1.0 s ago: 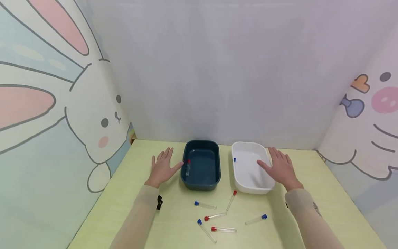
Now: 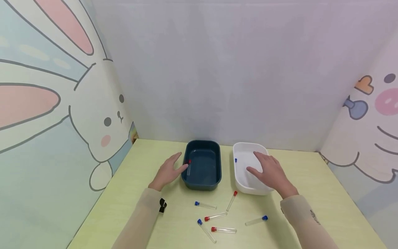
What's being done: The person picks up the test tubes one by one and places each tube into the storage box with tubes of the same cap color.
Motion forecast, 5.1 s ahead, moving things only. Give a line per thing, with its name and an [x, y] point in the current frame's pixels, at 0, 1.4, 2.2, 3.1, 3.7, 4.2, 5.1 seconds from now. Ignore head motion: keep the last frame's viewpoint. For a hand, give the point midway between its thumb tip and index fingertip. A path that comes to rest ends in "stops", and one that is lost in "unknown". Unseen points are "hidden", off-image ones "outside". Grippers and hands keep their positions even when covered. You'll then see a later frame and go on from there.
red-capped clear test tube: [216, 216] [216, 216] [216, 216] [216, 216] [214, 218] [215, 213] [216, 198]
right hand: [253, 162] [234, 184] [219, 206] [214, 221] [216, 222] [215, 218] [216, 204]

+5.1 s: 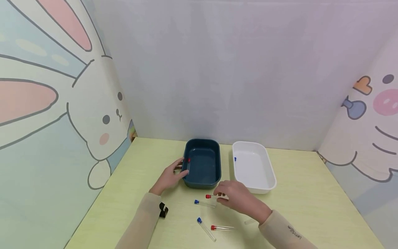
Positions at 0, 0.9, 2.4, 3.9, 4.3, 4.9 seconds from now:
red-capped clear test tube: [216, 197] [220, 182] [221, 175] [211, 154] [207, 149] [203, 152]
right hand: [216, 203] [216, 183] [219, 178] [209, 155] [205, 149] [202, 153]

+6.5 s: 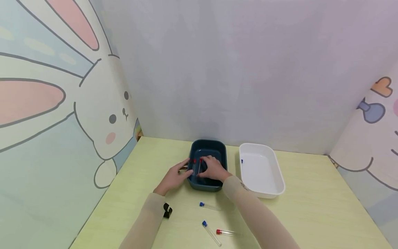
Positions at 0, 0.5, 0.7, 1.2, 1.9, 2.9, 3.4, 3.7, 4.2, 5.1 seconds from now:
right hand: [198, 168] [197, 169] [197, 169] [197, 168] [197, 164] [213, 158] [224, 167] [232, 175] [240, 185] [238, 201]

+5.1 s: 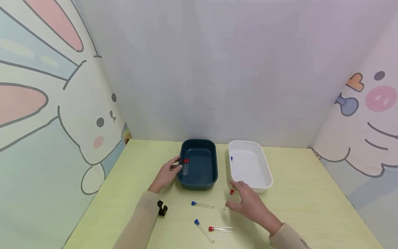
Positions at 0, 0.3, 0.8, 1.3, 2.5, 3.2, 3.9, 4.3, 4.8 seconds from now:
red-capped clear test tube: [228, 199] [228, 199] [228, 199] [228, 199] [225, 203] [221, 197] [218, 179] [214, 169] [211, 162]
right hand: [229, 196] [229, 201] [230, 205] [228, 207] [225, 208] [221, 200] [218, 180] [214, 170] [210, 164]

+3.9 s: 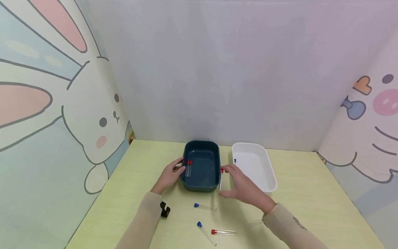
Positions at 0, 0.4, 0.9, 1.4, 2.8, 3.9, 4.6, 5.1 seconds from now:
red-capped clear test tube: [221, 181] [217, 171] [214, 164] [210, 162] [200, 162] [196, 166] [192, 169] [192, 169]
right hand: [221, 182] [217, 172] [213, 166] [209, 163] [198, 164] [193, 167] [191, 169] [191, 165]

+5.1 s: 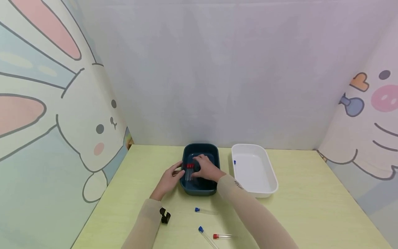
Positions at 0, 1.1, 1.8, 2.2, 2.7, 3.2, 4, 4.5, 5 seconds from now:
right hand: [191, 168] [204, 168] [207, 182] [210, 193] [213, 201] [215, 212] [217, 228] [218, 236] [221, 236]

